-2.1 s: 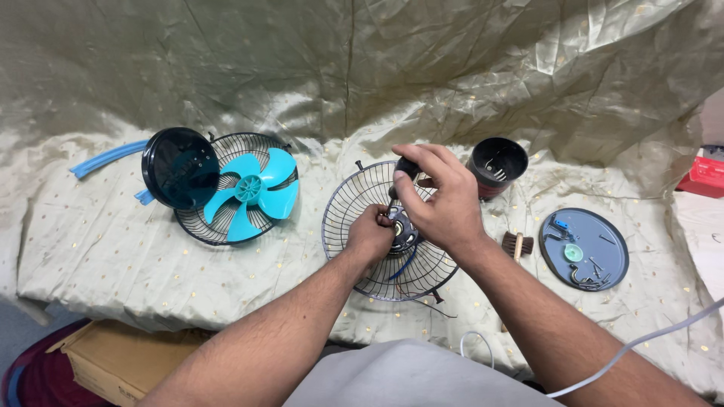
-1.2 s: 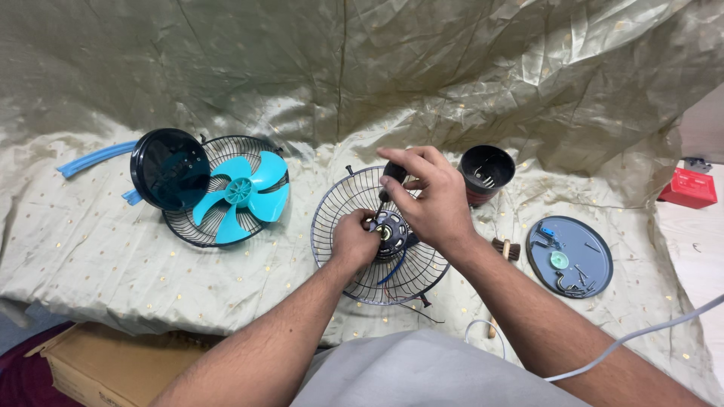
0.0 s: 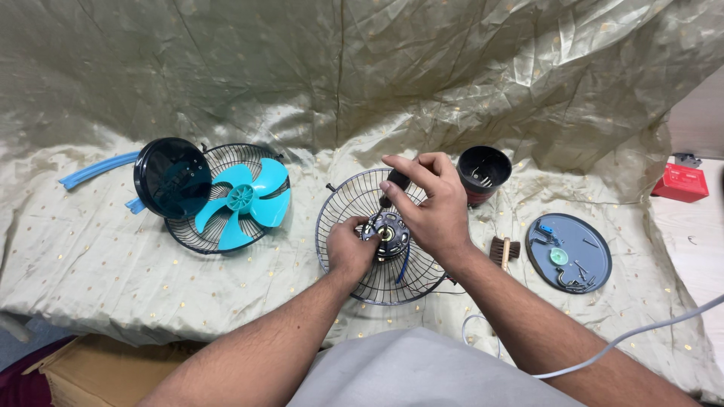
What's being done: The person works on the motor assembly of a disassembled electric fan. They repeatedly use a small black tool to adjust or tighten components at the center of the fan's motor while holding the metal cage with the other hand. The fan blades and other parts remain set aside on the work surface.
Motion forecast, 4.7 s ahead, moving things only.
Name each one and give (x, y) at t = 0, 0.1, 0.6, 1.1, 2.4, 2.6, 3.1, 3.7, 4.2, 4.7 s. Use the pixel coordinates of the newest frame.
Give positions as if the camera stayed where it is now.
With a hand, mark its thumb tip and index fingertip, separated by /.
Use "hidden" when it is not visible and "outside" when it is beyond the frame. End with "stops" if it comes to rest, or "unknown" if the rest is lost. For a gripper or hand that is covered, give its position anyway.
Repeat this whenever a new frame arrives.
black-handled screwdriver: (387, 198) (388, 196) (387, 197) (385, 198) (391, 200) (394, 196) (479, 190) (418, 197) (395, 199) (386, 204)
right hand: (390, 188)/(392, 160) (397, 184)/(395, 147) (388, 184)/(390, 156) (388, 182)/(392, 162) (395, 186)/(396, 162) (401, 185)/(409, 146) (517, 167)/(541, 146) (435, 183)/(445, 159) (405, 189)/(413, 163) (394, 196)/(394, 171)

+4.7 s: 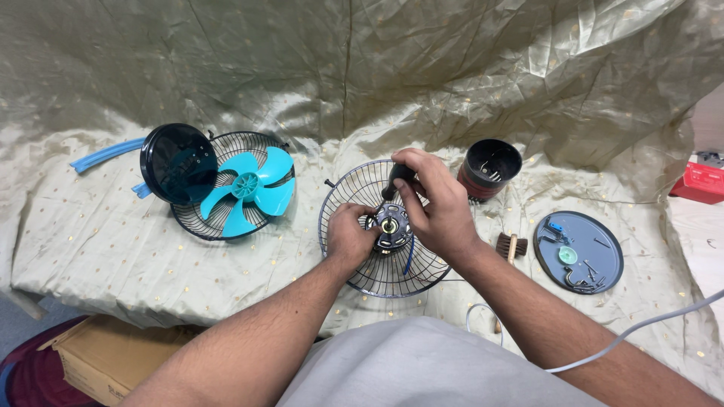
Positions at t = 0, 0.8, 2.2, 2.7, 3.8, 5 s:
right hand: (399, 183)/(399, 157) (386, 174)/(379, 145) (385, 178)/(386, 143) (384, 178)/(390, 146) (382, 177)/(386, 150) (392, 176)/(388, 144)

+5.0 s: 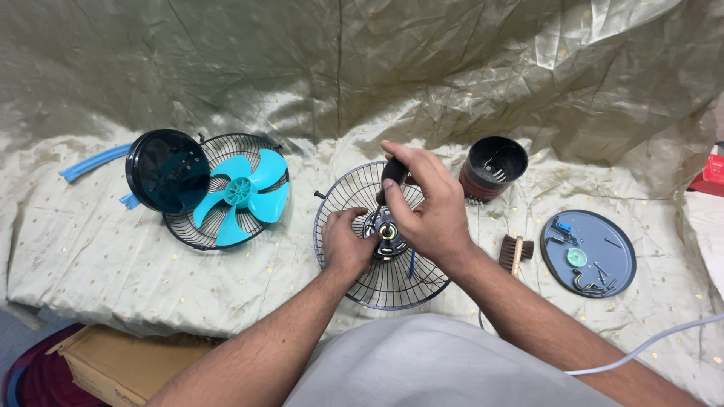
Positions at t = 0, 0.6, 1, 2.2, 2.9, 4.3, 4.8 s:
right hand: (389, 185)/(384, 151) (370, 197)/(367, 169) (363, 198)/(366, 170) (369, 188)/(371, 164) (377, 191)/(380, 165) (388, 190)/(385, 162) (378, 186)/(384, 165)

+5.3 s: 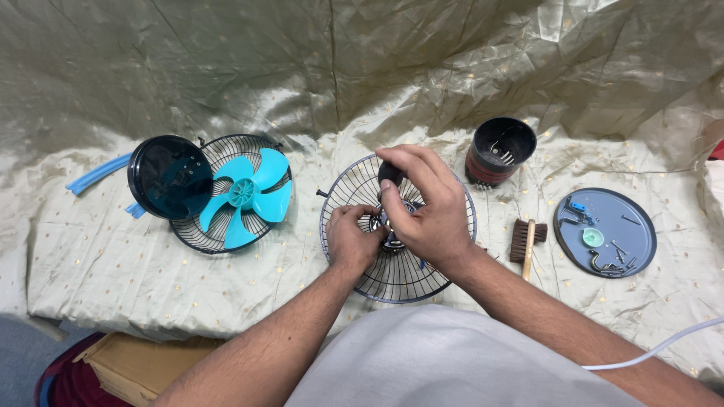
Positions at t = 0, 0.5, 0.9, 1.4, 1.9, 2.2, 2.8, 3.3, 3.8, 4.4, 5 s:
black-handled screwdriver: (386, 187) (384, 185) (380, 184) (382, 181) (387, 182) (389, 181) (391, 185) (439, 161) (474, 195) (440, 195) (442, 195)
left hand: (386, 232)/(376, 217) (386, 232)/(374, 219) (387, 233)/(375, 221) (386, 231)/(375, 218) (387, 231)/(378, 217) (387, 230)/(377, 216) (388, 229)/(378, 215) (384, 221)/(379, 218) (407, 238)/(399, 214) stops
right hand: (383, 184)/(380, 153) (377, 190)/(379, 157) (372, 190)/(374, 157) (379, 183)/(376, 149) (383, 178)/(382, 149) (381, 177)/(382, 147) (380, 184)/(385, 155) (463, 135)/(488, 94) (505, 173)/(521, 147) (453, 177)/(456, 153) (458, 175)/(460, 150)

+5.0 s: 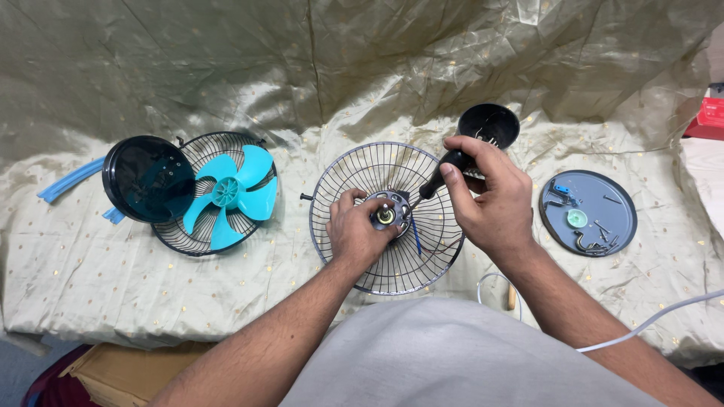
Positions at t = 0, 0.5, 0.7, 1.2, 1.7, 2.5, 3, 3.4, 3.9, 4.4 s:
black-handled screwdriver: (431, 187) (422, 183) (422, 183) (421, 185) (424, 183) (416, 187) (417, 183) stops
left hand: (400, 235)/(388, 210) (401, 235)/(362, 185) stops
right hand: (446, 166)/(447, 141) (428, 164)/(426, 131) (424, 166)/(421, 141) (425, 163)/(420, 143) (432, 165)/(432, 131) (410, 168)/(414, 139) (422, 161)/(420, 127) (415, 160)/(417, 133) (429, 166)/(432, 127) (418, 167)/(425, 132)

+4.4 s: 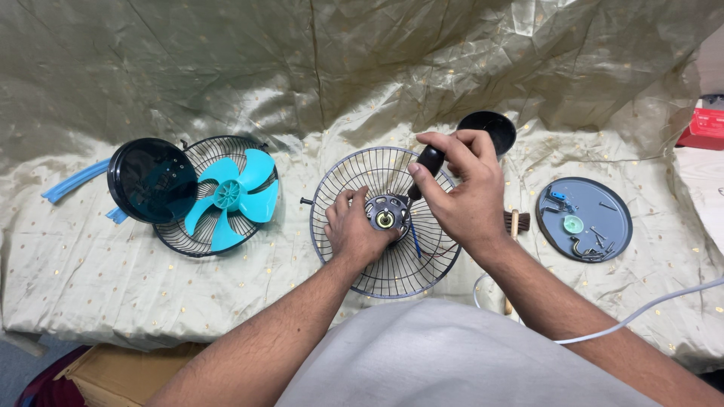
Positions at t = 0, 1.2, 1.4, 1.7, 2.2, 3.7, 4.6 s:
left hand: (400, 239)/(362, 191) (401, 237)/(363, 191) (401, 238)/(362, 191) (401, 237)/(362, 191) (401, 237)/(362, 191) (403, 230)/(396, 210) (404, 227)/(397, 217)
right hand: (416, 170)/(423, 136) (423, 167)/(426, 140) (420, 169)/(425, 145) (426, 170)/(425, 145) (423, 171)/(426, 146) (404, 184)/(404, 151) (402, 184)/(404, 153)

